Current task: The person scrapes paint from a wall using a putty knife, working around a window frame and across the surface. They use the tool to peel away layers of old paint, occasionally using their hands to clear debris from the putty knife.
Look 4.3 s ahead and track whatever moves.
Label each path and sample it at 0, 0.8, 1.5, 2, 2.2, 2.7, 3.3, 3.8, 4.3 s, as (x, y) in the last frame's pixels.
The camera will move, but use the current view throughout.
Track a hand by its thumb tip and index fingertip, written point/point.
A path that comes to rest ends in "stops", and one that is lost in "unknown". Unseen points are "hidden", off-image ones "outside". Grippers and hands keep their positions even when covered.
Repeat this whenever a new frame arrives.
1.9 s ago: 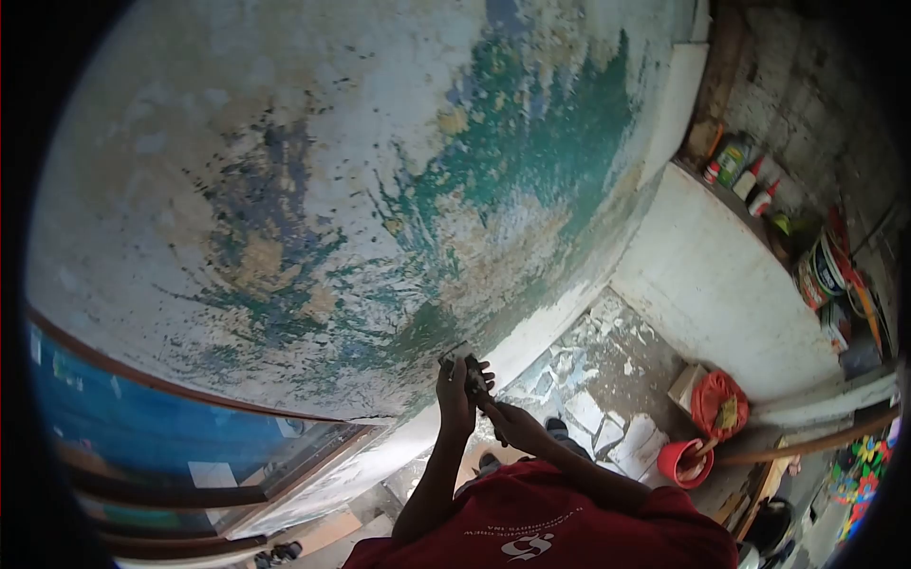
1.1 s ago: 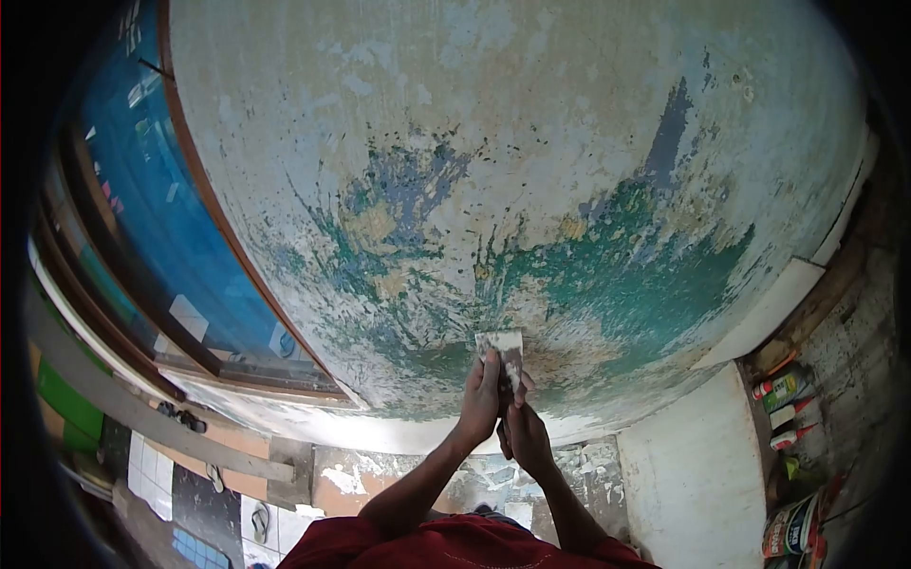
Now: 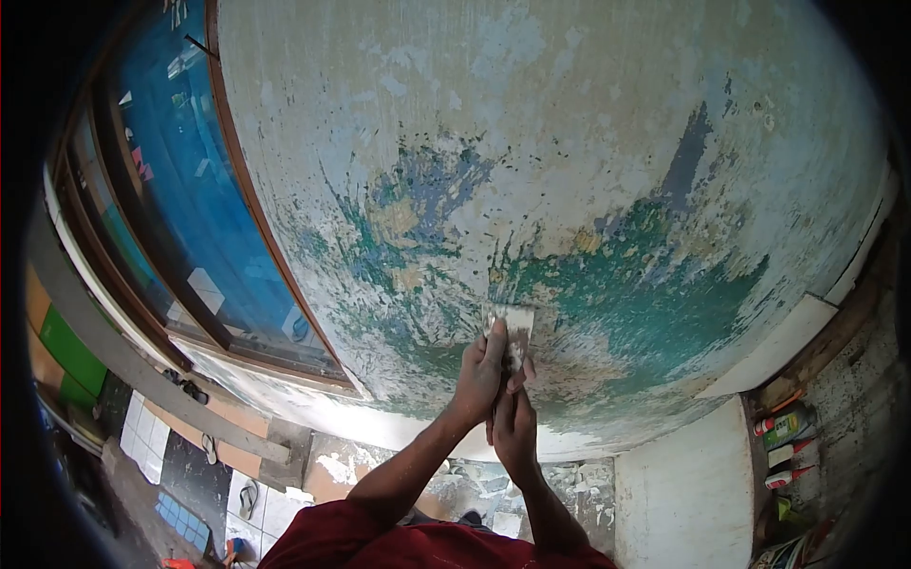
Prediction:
metal putty knife: (512, 349) (510, 349) (511, 349) (514, 331) (512, 342) (512, 319) (508, 315) (513, 321) (510, 324)
left hand: (497, 322)/(525, 358) (498, 325)/(517, 360) (503, 320)/(527, 355) (501, 303)/(530, 333) (502, 316)/(526, 349) (502, 290)/(530, 317) (499, 283)/(521, 322) (503, 289)/(523, 327) (500, 292)/(522, 336)
right hand: (499, 394)/(497, 386) (498, 389)/(489, 384) (503, 387)/(489, 388) (500, 378)/(493, 371) (500, 384)/(493, 377) (497, 367)/(488, 356) (495, 361)/(479, 367) (496, 366)/(478, 377) (496, 367)/(478, 374)

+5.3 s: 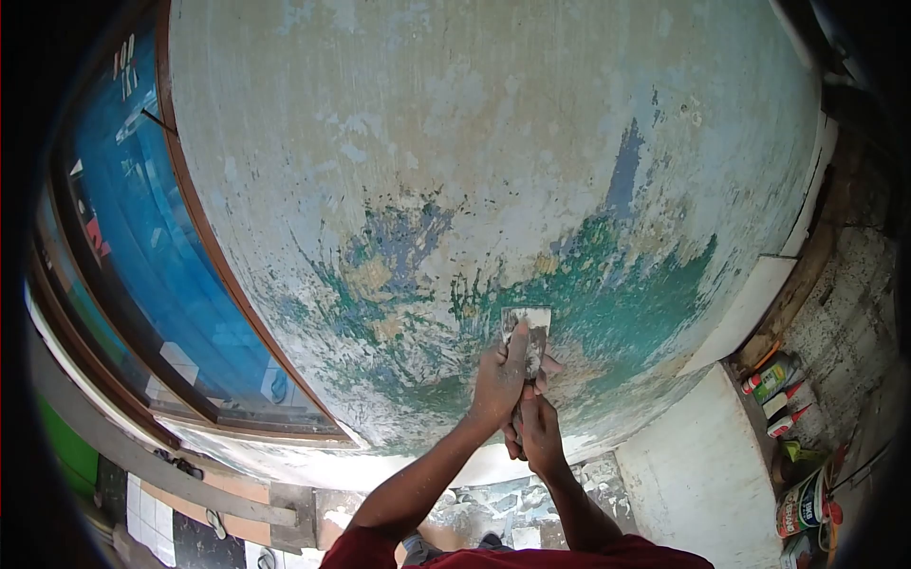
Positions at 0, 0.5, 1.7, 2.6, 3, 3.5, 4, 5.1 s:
metal putty knife: (528, 353) (539, 316) (535, 332) (553, 343) (558, 332) (563, 314) (567, 322) (570, 291)
left hand: (522, 321)/(547, 347) (530, 290)/(559, 320) (527, 302)/(552, 331) (544, 310)/(570, 336) (551, 296)/(577, 320) (554, 282)/(584, 309) (558, 290)/(585, 317) (560, 253)/(589, 285)
right hand: (530, 385)/(510, 407) (537, 365)/(520, 386) (535, 371)/(513, 398) (552, 376)/(534, 406) (558, 365)/(541, 383) (558, 358)/(543, 356) (564, 360)/(542, 372) (572, 332)/(550, 366)

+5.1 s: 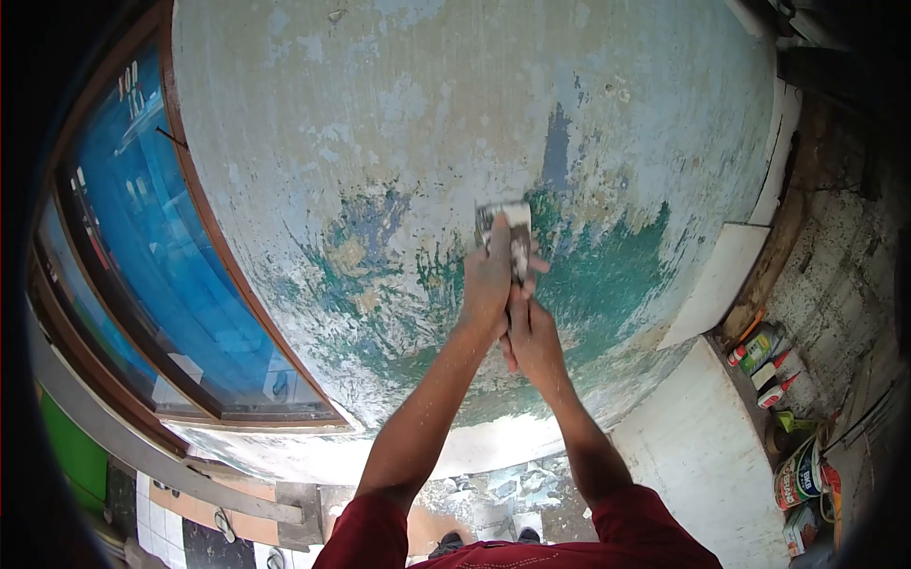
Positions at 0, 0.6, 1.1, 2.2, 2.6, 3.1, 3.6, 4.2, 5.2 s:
metal putty knife: (514, 255) (504, 217) (502, 193) (510, 275) (516, 292) (526, 263) (520, 394) (437, 461) (377, 360)
left hand: (500, 222)/(532, 248) (491, 185)/(525, 212) (485, 154)/(521, 183) (499, 240)/(527, 263) (507, 249)/(535, 272) (520, 226)/(543, 251) (516, 360)/(531, 380) (425, 439)/(443, 454) (356, 349)/(383, 359)
right hand: (519, 290)/(504, 322) (513, 258)/(501, 298) (514, 227)/(498, 276) (516, 306)/(502, 341) (520, 315)/(502, 351) (528, 290)/(514, 331) (525, 403)/(514, 431) (442, 489)/(451, 498) (398, 389)/(402, 405)

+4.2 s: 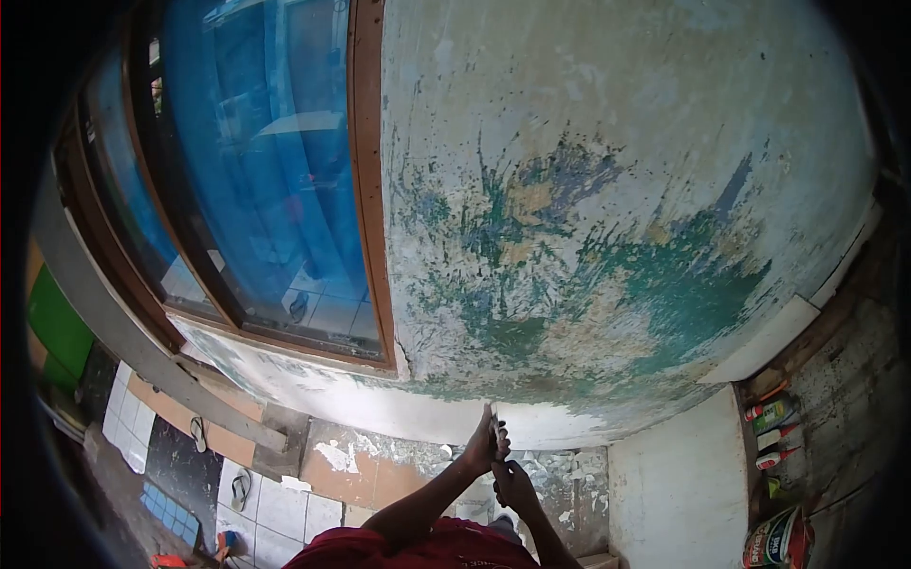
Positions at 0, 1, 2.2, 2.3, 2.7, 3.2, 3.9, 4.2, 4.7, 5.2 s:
metal putty knife: (494, 434) (492, 317) (498, 323) (496, 333) (487, 331) (488, 332) (495, 327) (497, 302) (487, 316) (470, 323)
left hand: (486, 408)/(500, 428) (475, 299)/(501, 319) (495, 303)/(517, 332) (493, 307)/(513, 336) (488, 306)/(500, 340) (488, 309)/(500, 343) (497, 304)/(509, 336) (497, 279)/(515, 313) (482, 292)/(505, 324) (462, 301)/(486, 329)
right hand: (494, 465)/(496, 476) (506, 354)/(502, 372) (500, 364)/(481, 386) (494, 373)/(474, 391) (483, 371)/(460, 381) (484, 376)/(460, 394) (489, 368)/(467, 383) (495, 344)/(471, 366) (486, 353)/(479, 377) (473, 358)/(468, 384)

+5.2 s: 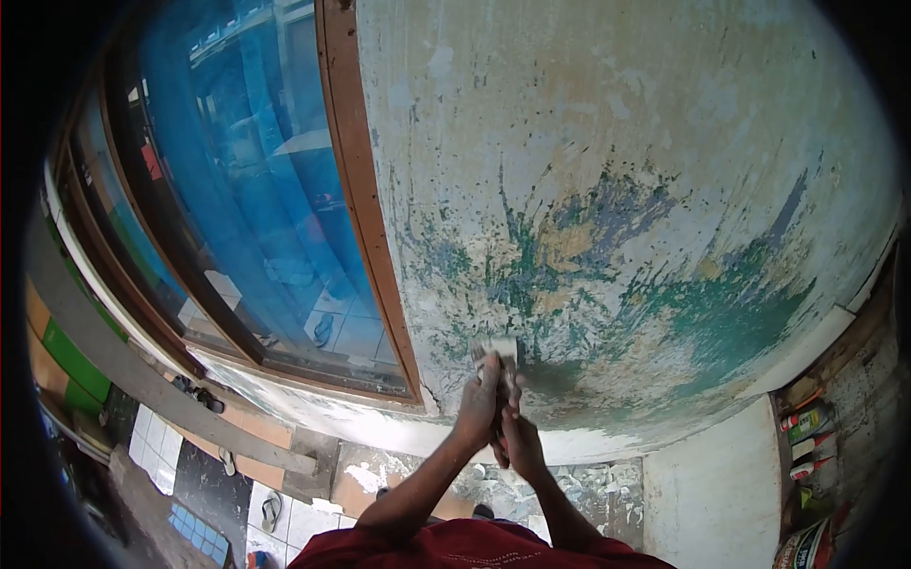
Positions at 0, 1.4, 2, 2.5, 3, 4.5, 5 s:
metal putty knife: (501, 374) (457, 369) (462, 374) (462, 380) (457, 369) (449, 355) (451, 365)
left hand: (491, 354)/(518, 381) (445, 346)/(469, 374) (456, 352)/(476, 385) (452, 362)/(471, 392) (449, 348)/(466, 380) (442, 333)/(451, 370) (447, 345)/(456, 375)
right hand: (506, 410)/(500, 436) (459, 406)/(446, 426) (465, 411)/(447, 426) (457, 416)/(442, 435) (451, 410)/(439, 429) (443, 405)/(430, 426) (444, 410)/(427, 429)

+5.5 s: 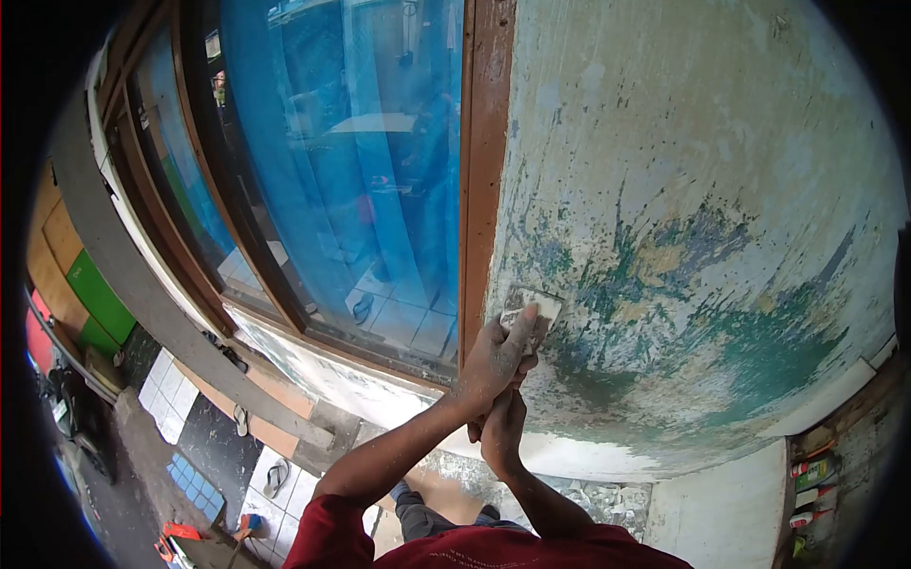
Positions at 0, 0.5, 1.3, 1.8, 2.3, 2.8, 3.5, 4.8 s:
metal putty knife: (525, 333) (521, 356) (523, 340) (524, 349) (516, 361) (516, 367) (528, 360) (528, 363)
left hand: (533, 313)/(533, 342) (529, 336)/(527, 374) (531, 322)/(523, 366) (534, 323)/(525, 367) (528, 338)/(517, 378) (526, 344)/(513, 382) (536, 345)/(517, 387) (536, 342)/(527, 380)
right hand: (508, 382)/(484, 400) (505, 400)/(481, 418) (506, 391)/(479, 407) (512, 392)/(483, 412) (502, 402)/(477, 421) (509, 397)/(484, 415) (508, 405)/(484, 412) (515, 402)/(490, 423)

